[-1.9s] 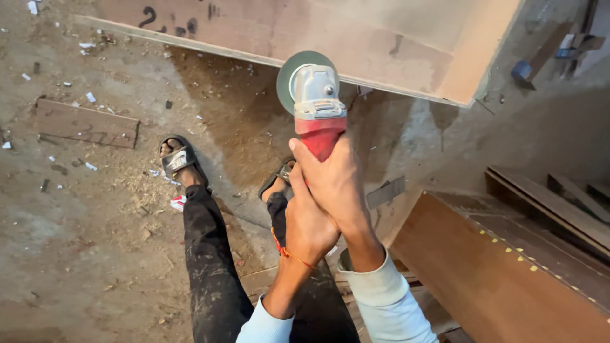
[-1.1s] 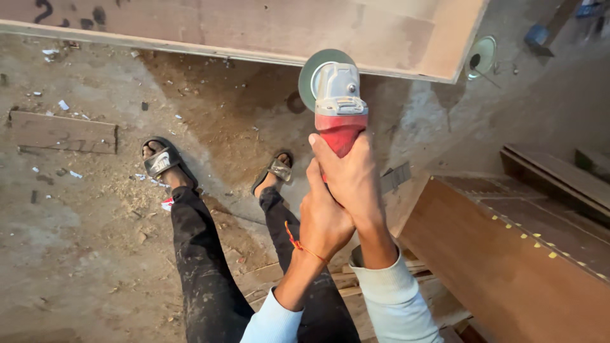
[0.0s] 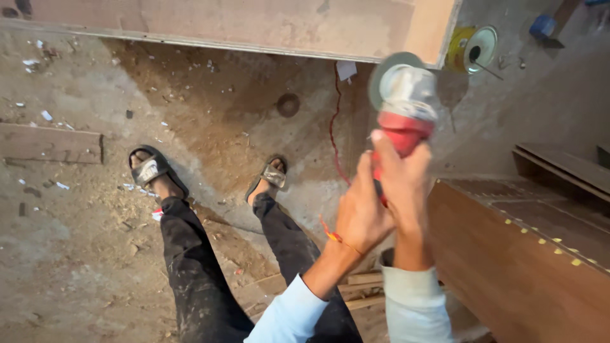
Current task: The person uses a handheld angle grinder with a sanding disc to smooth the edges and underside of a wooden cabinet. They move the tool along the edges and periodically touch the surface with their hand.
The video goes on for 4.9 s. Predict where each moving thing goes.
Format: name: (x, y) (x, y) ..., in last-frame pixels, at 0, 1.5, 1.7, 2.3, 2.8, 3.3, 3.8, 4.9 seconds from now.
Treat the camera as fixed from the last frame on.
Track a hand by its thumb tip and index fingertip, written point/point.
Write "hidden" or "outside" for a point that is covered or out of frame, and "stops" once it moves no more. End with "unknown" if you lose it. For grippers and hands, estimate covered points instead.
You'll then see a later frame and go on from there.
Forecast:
red and black angle grinder: (404, 127) (364, 203) (361, 201) (362, 204) (353, 197) (343, 192) (339, 199) (332, 196)
left hand: (401, 198)/(368, 147) (308, 214)/(329, 200) (313, 222)/(318, 201) (314, 212)/(318, 196) (306, 190)/(302, 188) (292, 184)/(290, 183) (288, 188)/(289, 186) (286, 190)/(284, 188)
right hand: (380, 134)/(387, 138) (374, 206)/(372, 191) (370, 201)/(366, 185) (371, 207)/(366, 193) (364, 201)/(366, 188) (353, 198)/(356, 185) (349, 208)/(351, 192) (340, 206)/(349, 192)

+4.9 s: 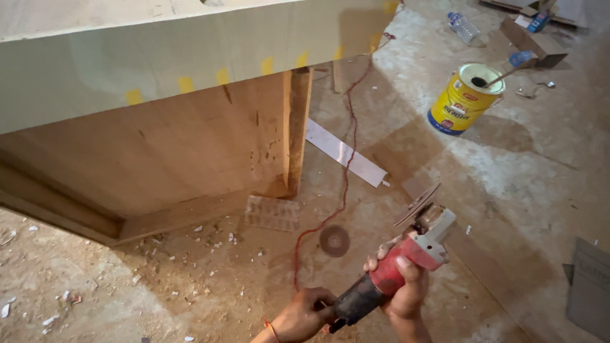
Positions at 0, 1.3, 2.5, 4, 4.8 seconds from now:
red and black angle grinder: (396, 268) (398, 268) (418, 262) (365, 118) (349, 125)
left hand: (337, 311)/(337, 313) (339, 313)/(338, 318) (357, 318)/(350, 301) (396, 149)/(350, 153) (381, 141)/(337, 152)
right hand: (402, 263)/(403, 238) (403, 261)/(405, 239) (417, 247)/(421, 227) (342, 133)/(356, 134) (333, 139)/(354, 135)

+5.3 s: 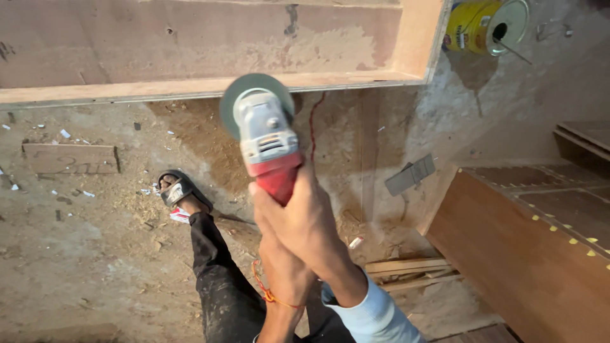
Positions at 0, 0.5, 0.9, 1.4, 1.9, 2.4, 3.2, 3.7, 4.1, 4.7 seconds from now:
red and black angle grinder: (274, 171) (387, 168) (306, 179) (339, 181) (163, 209) (228, 198) (260, 196) (218, 206) (143, 225) (265, 205)
left hand: (324, 225)/(268, 192) (383, 227)/(347, 183) (340, 238)/(285, 199) (342, 241)/(306, 199) (209, 264)/(174, 234) (244, 261)/(205, 220) (282, 261)/(236, 217) (242, 270)/(198, 228) (193, 284)/(136, 249) (278, 274)/(237, 226)
right hand: (258, 185)/(292, 157) (356, 173)/(375, 171) (283, 194)/(312, 180) (308, 193)/(327, 184) (124, 235)/(173, 207) (185, 215)/(213, 204) (233, 214)/(268, 203) (182, 227)/(215, 214) (109, 253)/(158, 227) (229, 221)/(264, 209)

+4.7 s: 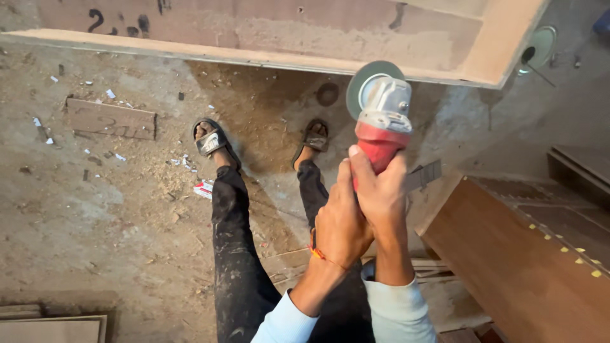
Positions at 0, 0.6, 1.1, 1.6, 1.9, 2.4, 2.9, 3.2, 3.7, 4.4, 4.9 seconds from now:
red and black angle grinder: (380, 140) (292, 141) (360, 143) (170, 148) (193, 155) (283, 159) (176, 168) (168, 178) (143, 171) (178, 168) (123, 171)
left hand: (378, 205)/(342, 160) (325, 206)/(267, 162) (368, 207)/(327, 164) (237, 207)/(187, 183) (242, 219)/(185, 183) (304, 222)/(255, 184) (224, 231)/(169, 203) (204, 235)/(148, 206) (176, 231)/(123, 200) (208, 232)/(159, 196) (166, 232)/(115, 202)
right hand: (352, 147)/(371, 147) (265, 155)/(302, 145) (334, 151)/(357, 149) (148, 180)/(196, 152) (162, 180)/(211, 160) (257, 179)/(288, 169) (154, 198)/(195, 170) (138, 203)/(181, 176) (109, 192)/(151, 166) (147, 188)/(186, 175) (100, 196)/(145, 172)

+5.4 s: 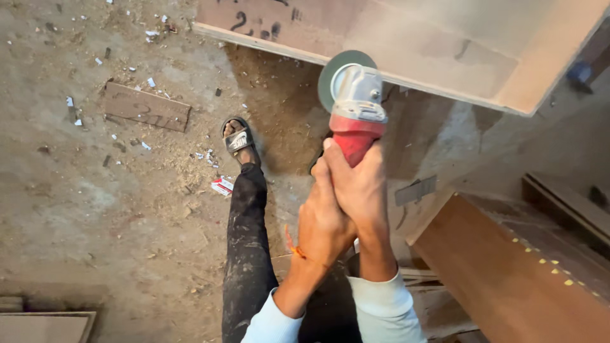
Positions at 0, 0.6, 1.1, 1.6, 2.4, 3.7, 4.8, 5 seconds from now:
red and black angle grinder: (356, 131) (460, 198) (432, 234) (420, 247) (400, 238) (396, 241) (390, 181) (396, 172)
left hand: (364, 196)/(322, 152) (406, 252)/(423, 207) (376, 237)/(391, 225) (371, 240)/(382, 232) (360, 224)/(358, 218) (354, 223)/(352, 221) (399, 216)/(378, 192) (405, 209)/(383, 185)
right hand: (329, 142)/(346, 147) (469, 198)/(461, 176) (445, 239)/(440, 223) (429, 251)/(426, 237) (415, 243)/(422, 230) (407, 247)/(410, 236) (384, 187)/(392, 182) (390, 178)/(398, 176)

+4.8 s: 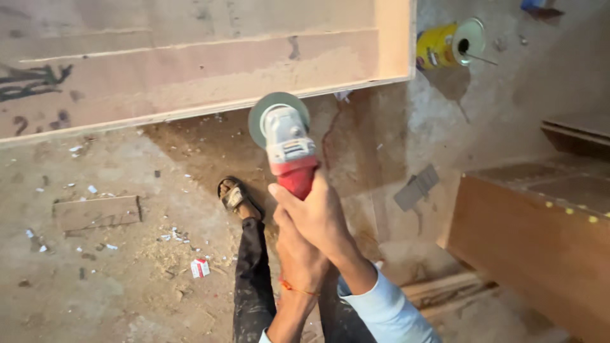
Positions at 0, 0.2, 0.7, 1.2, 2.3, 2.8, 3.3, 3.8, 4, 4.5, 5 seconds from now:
red and black angle grinder: (295, 171) (302, 153) (385, 127) (299, 141) (326, 146) (297, 156) (387, 138) (330, 145) (216, 172) (263, 173) (171, 216)
left hand: (336, 220)/(291, 196) (344, 205)/(298, 181) (404, 178)/(366, 160) (347, 184)/(304, 165) (353, 195)/(319, 180) (335, 203)/(297, 185) (410, 186)/(370, 169) (349, 198)/(313, 178) (268, 213)/(232, 197) (289, 228)/(254, 206) (202, 264)/(170, 248)
right hand: (276, 187)/(300, 173) (284, 168)/(310, 159) (363, 134)/(377, 135) (287, 153)/(309, 142) (308, 157)/(325, 150) (277, 165)/(302, 158) (367, 146)/(387, 146) (305, 154)/(314, 157) (202, 188)/(228, 177) (240, 186)/(268, 181) (144, 238)/(176, 227)

